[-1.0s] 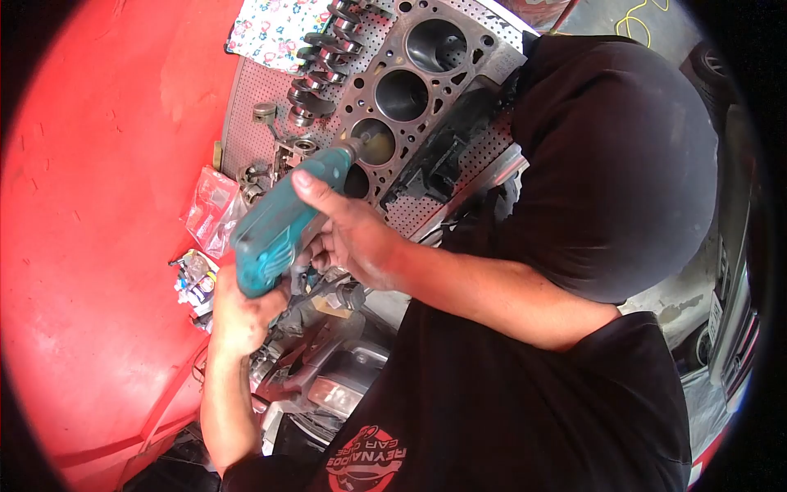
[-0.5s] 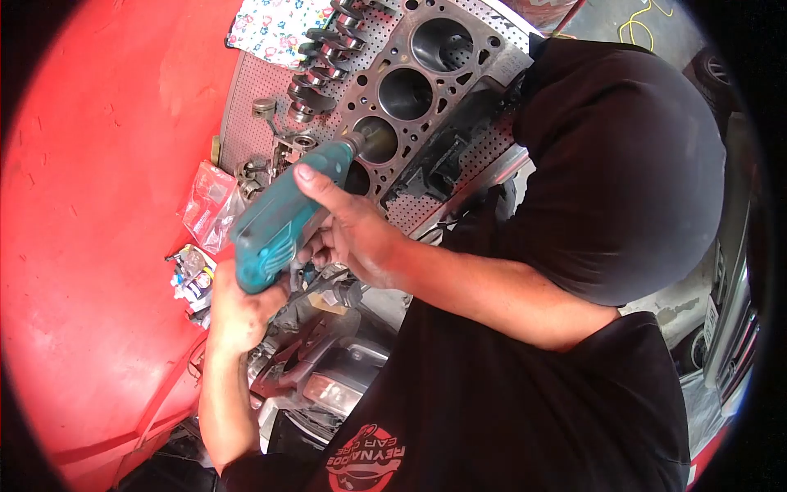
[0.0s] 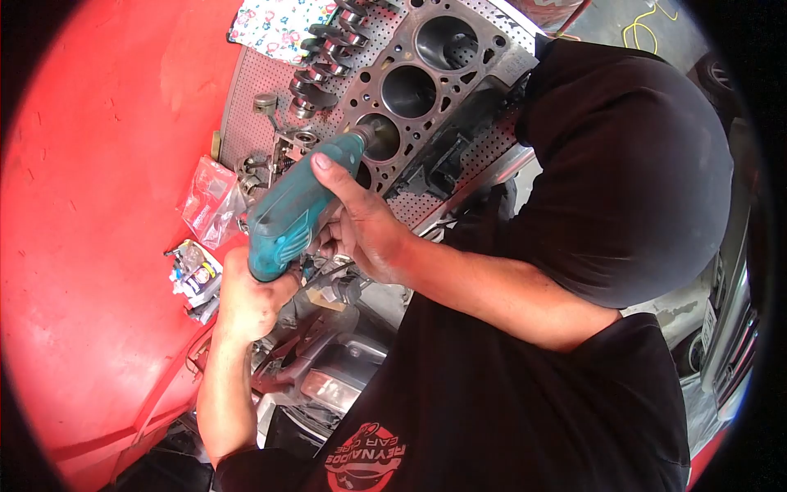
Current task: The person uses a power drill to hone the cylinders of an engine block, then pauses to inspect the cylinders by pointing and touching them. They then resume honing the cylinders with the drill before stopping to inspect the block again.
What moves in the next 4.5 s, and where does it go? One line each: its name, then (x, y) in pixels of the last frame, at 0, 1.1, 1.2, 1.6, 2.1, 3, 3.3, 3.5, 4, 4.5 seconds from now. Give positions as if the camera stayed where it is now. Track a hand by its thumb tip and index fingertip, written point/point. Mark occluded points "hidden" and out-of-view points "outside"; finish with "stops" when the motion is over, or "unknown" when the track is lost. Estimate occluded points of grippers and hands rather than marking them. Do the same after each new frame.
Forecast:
teal power drill with honing attachment: (301, 203) (293, 212) (278, 225) (287, 220) (296, 210) (297, 208) (307, 195) (314, 187) (314, 187) (328, 171)
left hand: (292, 272)/(297, 256) (285, 281)/(288, 267) (276, 294)/(277, 284) (279, 294)/(280, 285) (285, 284)/(285, 276) (289, 273)/(295, 264) (295, 266)/(301, 256) (298, 258)/(306, 245) (304, 253)/(309, 248) (314, 238)/(318, 228)
right hand: (324, 158)/(293, 202) (314, 167)/(292, 215) (299, 177)/(276, 232) (304, 176)/(280, 227) (316, 163)/(285, 216) (321, 155)/(288, 212) (327, 151)/(293, 199) (338, 147)/(302, 195) (345, 145)/(302, 189) (345, 145)/(308, 182)

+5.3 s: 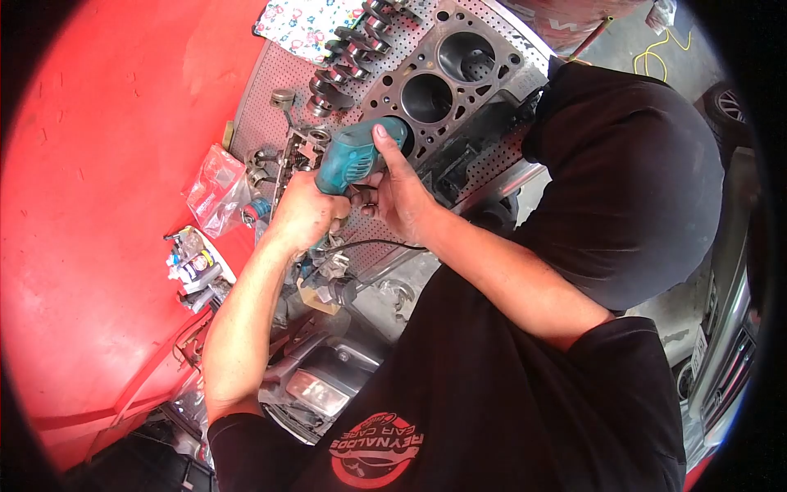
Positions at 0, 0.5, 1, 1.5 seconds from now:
teal power drill with honing attachment: (357, 153) (306, 201) (308, 199) (303, 204)
left hand: (344, 209)/(348, 201) (290, 271)/(294, 260) stops
right hand: (382, 127)/(344, 165) (330, 179)/(304, 215) (329, 174)/(303, 214) (326, 179)/(298, 219)

